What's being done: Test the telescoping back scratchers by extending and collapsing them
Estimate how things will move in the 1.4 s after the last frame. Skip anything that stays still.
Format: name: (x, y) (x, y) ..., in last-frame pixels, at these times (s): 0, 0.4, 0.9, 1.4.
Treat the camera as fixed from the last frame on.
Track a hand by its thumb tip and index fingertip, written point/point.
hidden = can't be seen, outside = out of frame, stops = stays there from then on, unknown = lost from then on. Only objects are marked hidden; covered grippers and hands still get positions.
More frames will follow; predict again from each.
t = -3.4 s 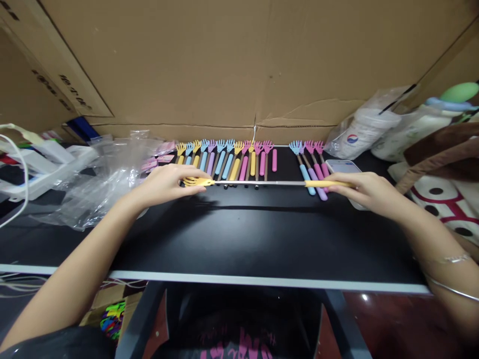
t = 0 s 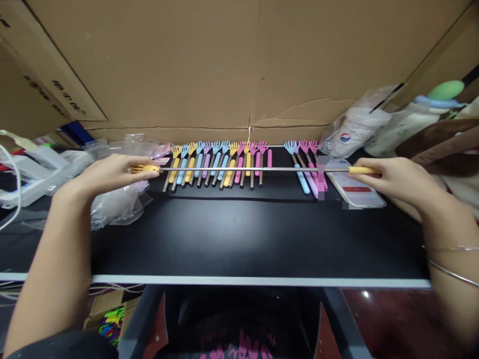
yellow telescoping back scratcher: (258, 170) (272, 171) (272, 168) (269, 168)
right hand: (346, 177)/(357, 178) (333, 178)/(342, 180) (340, 176)/(345, 178) (346, 172)/(353, 177)

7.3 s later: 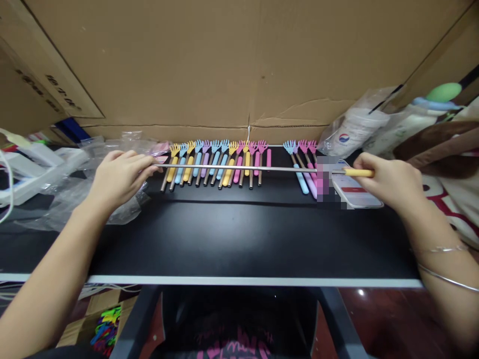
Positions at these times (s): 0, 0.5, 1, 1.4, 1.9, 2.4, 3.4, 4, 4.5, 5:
yellow telescoping back scratcher: (254, 169) (248, 179) (255, 178) (254, 181) (257, 189) (262, 186) (261, 157) (261, 167) (258, 165) (264, 176)
left hand: (157, 167)/(154, 168) (176, 179)/(172, 178) (186, 176)/(184, 178) (187, 179)/(185, 181) (202, 189)/(192, 192) (218, 186)/(206, 188) (169, 161)/(165, 160) (173, 172)/(168, 175) (170, 165)/(164, 164) (195, 177)/(190, 179)
right hand: (353, 176)/(361, 174) (327, 184)/(331, 183) (324, 183)/(332, 184) (321, 187)/(329, 187) (310, 192)/(320, 194) (303, 190)/(315, 193) (356, 166)/(366, 170) (357, 173)/(367, 175) (343, 175)/(355, 178) (331, 179)/(343, 182)

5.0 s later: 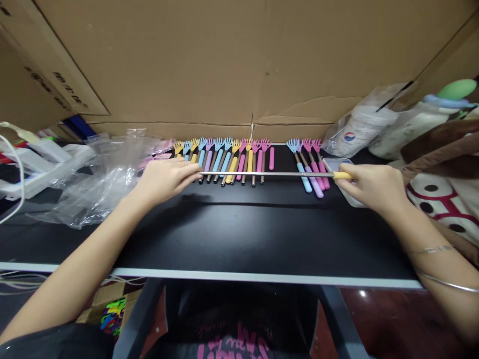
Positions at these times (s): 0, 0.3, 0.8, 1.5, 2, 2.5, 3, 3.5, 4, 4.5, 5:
yellow telescoping back scratcher: (266, 174) (268, 170) (266, 167) (265, 182) (266, 178) (269, 171) (265, 179) (265, 185) (267, 193) (267, 190) (263, 197)
left hand: (198, 174)/(193, 176) (191, 170)/(187, 167) (185, 168)/(179, 167) (212, 181)/(204, 180) (207, 178)/(207, 171) (197, 165)/(199, 162) (200, 170)/(201, 174) (215, 181)/(215, 179) (229, 197)/(230, 190) (222, 195)/(228, 185) (225, 200)/(223, 188)
right hand: (335, 178)/(347, 181) (340, 175)/(353, 178) (350, 174)/(364, 178) (324, 185)/(331, 186) (319, 187)/(325, 185) (328, 179)/(329, 177) (318, 184)/(322, 182) (310, 191)/(312, 190) (298, 198)/(299, 195) (303, 196)/(302, 190) (300, 200)/(300, 196)

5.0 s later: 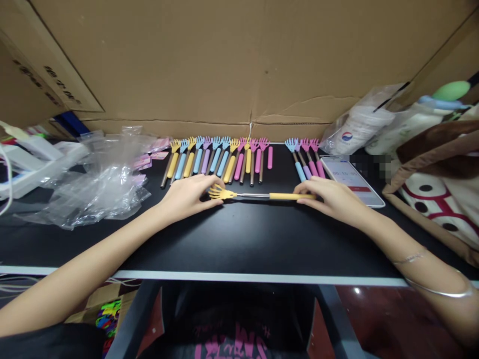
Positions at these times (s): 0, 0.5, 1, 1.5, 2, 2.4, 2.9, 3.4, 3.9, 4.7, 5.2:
right hand: (298, 200)/(298, 196) (296, 204)/(297, 200) (296, 206)/(296, 200) (295, 206)/(297, 201) (296, 206)/(296, 200) (296, 206)/(296, 201) (296, 206)/(297, 201) (296, 207)/(297, 201) (296, 206)/(297, 201) (296, 205)/(295, 201) (293, 205)/(290, 201)

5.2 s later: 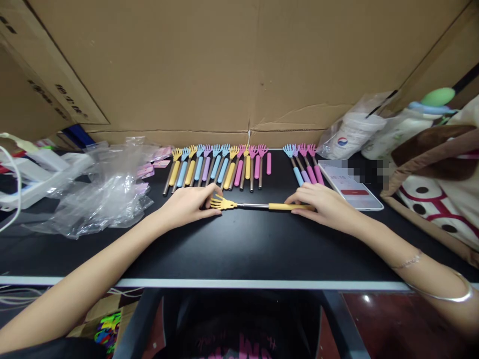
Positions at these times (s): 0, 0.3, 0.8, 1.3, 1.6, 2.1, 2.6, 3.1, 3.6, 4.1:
yellow telescoping back scratcher: (261, 205) (260, 196) (257, 187) (264, 190) (264, 188) (274, 172) (270, 162) (270, 164) (272, 168) (268, 168)
left hand: (221, 210)/(219, 197) (220, 206)/(214, 192) (225, 194)/(224, 187) (249, 192)/(237, 190) (238, 189)/(224, 189) (194, 173)/(182, 175) (168, 161)/(161, 164) (168, 164)/(159, 168) (176, 170)/(169, 171) (177, 170)/(175, 169)
right hand: (292, 209)/(289, 206) (291, 200)/(285, 195) (270, 188)/(275, 187) (263, 190)/(271, 192) (274, 186)/(284, 189) (333, 167)/(345, 175) (356, 167)/(366, 173) (354, 172)/(370, 176) (358, 173)/(372, 175) (356, 175)/(364, 175)

